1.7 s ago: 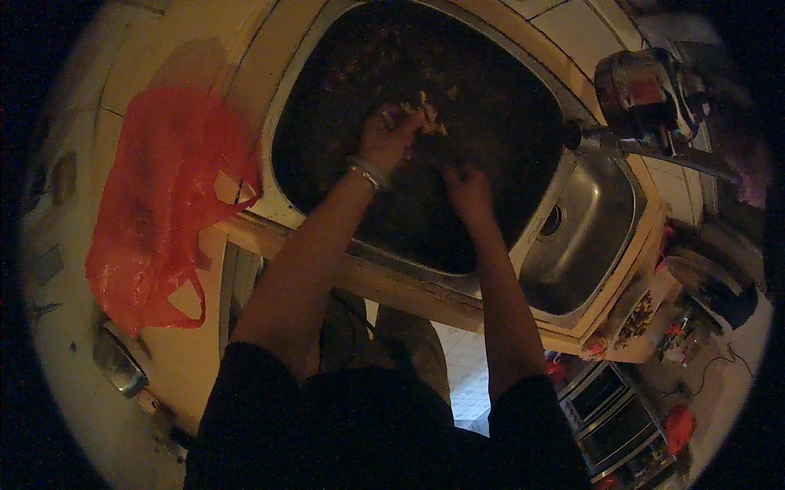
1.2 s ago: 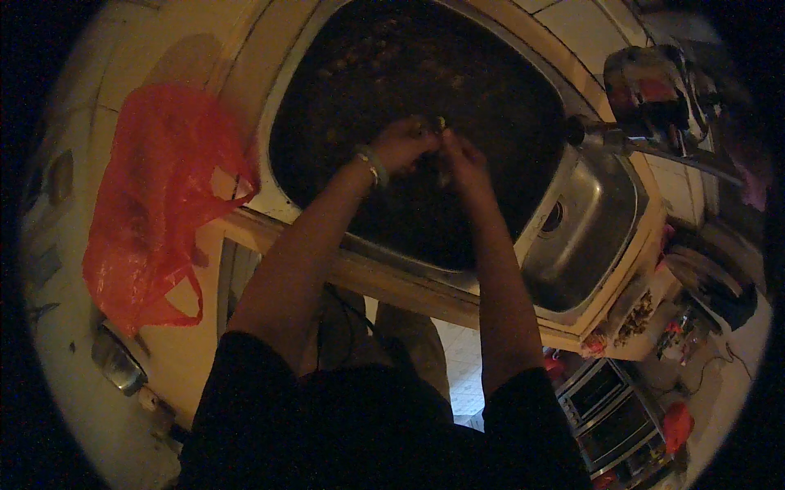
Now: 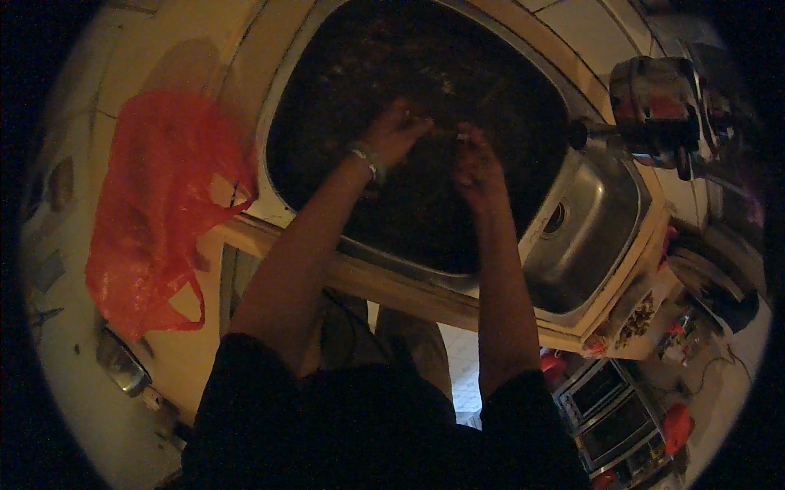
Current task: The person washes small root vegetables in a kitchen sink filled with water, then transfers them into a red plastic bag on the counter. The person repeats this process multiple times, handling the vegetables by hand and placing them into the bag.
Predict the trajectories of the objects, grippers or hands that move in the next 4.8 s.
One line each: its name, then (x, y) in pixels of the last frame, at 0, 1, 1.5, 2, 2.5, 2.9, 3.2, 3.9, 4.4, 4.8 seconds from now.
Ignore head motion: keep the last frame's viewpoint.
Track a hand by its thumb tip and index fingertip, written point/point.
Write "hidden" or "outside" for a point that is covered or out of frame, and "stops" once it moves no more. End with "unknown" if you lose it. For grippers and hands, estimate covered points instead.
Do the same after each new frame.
handful of knobby yellowish roots: (432, 126) (419, 210) (442, 187) (437, 202) (425, 211) (428, 200) (439, 193) (405, 176) (388, 202) (389, 202)
handful of knobby yellowish roots: hidden (492, 238) (483, 241) (472, 246) (464, 193) (455, 185) (466, 184) (468, 165) (489, 198) (500, 227)
left hand: (430, 123)/(413, 112) (443, 240)/(455, 196) (476, 206)/(487, 166) (452, 191)/(458, 137) (438, 236)/(424, 208) (447, 226)/(436, 212) (447, 224)/(443, 196) (416, 202)/(419, 166) (433, 220)/(436, 183) (430, 237)/(424, 211)
right hand: (478, 136)/(463, 132) (529, 198)/(485, 196) (520, 217)/(451, 202) (566, 172)/(445, 160) (522, 168)/(450, 148) (491, 157)/(459, 149) (493, 152)/(461, 149) (508, 141)/(472, 141) (446, 200)/(451, 167) (448, 253)/(464, 216)

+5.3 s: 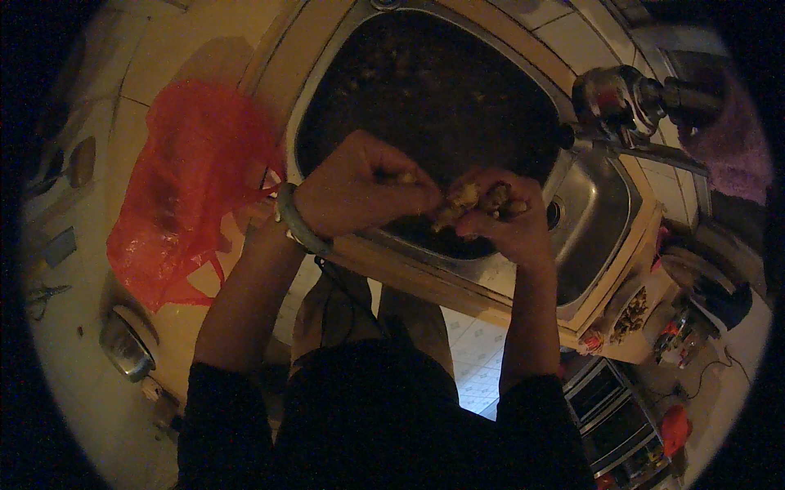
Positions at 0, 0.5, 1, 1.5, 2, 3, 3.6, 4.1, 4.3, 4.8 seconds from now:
handful of knobby yellowish roots: (400, 179) (396, 185) hidden hidden hidden (571, 248) (495, 200) hidden hidden hidden
handful of knobby yellowish roots: (481, 201) (471, 209) (472, 171) (472, 142) (513, 184) hidden hidden hidden hidden hidden
left hand: (429, 210)/(430, 200) (416, 211)/(412, 214) (418, 150)/(412, 148) (405, 147)/(402, 135) (396, 128)/(406, 132) (541, 183)/(589, 195) (476, 224)/(504, 187) (436, 138)/(423, 140) (434, 146)/(416, 149) (455, 175)/(441, 191)
right hand: (448, 234)/(459, 201) (442, 233)/(449, 203) (449, 148)/(459, 138) (475, 158)/(475, 149) (516, 188)/(526, 182) (602, 281)/(626, 266) (545, 231)/(540, 194) (429, 154)/(434, 151) (426, 159)/(429, 155) (521, 192)/(498, 196)

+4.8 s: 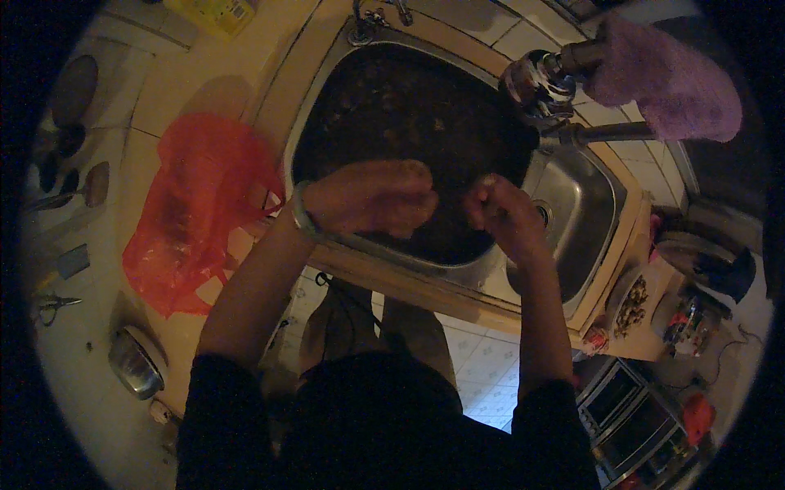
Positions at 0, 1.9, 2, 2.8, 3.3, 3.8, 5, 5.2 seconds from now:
left hand: (421, 176)/(412, 193) (413, 215)/(415, 199) (423, 208)/(424, 190) (385, 176)/(389, 169) (381, 196)/(395, 174) (360, 209)/(365, 169) (187, 272)/(165, 246) (156, 245)/(128, 212)
right hand: (488, 188)/(470, 196) (434, 199)/(433, 193) (441, 193)/(435, 182) (440, 162)/(443, 157) (418, 180)/(419, 178) (606, 258)/(605, 250) (243, 269)/(231, 247) (191, 195)/(177, 143)

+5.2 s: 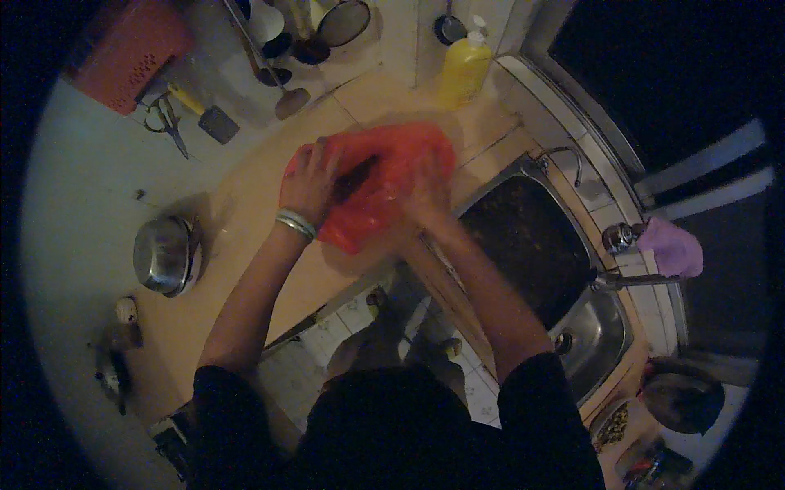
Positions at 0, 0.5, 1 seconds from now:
red plastic bag: (368, 181) (381, 174) (398, 172)
left hand: (331, 189)/(339, 149) (346, 178)/(350, 124) (383, 172)/(380, 120)
right hand: (391, 184)/(412, 146) (474, 172)/(479, 157) (503, 203)/(521, 200)

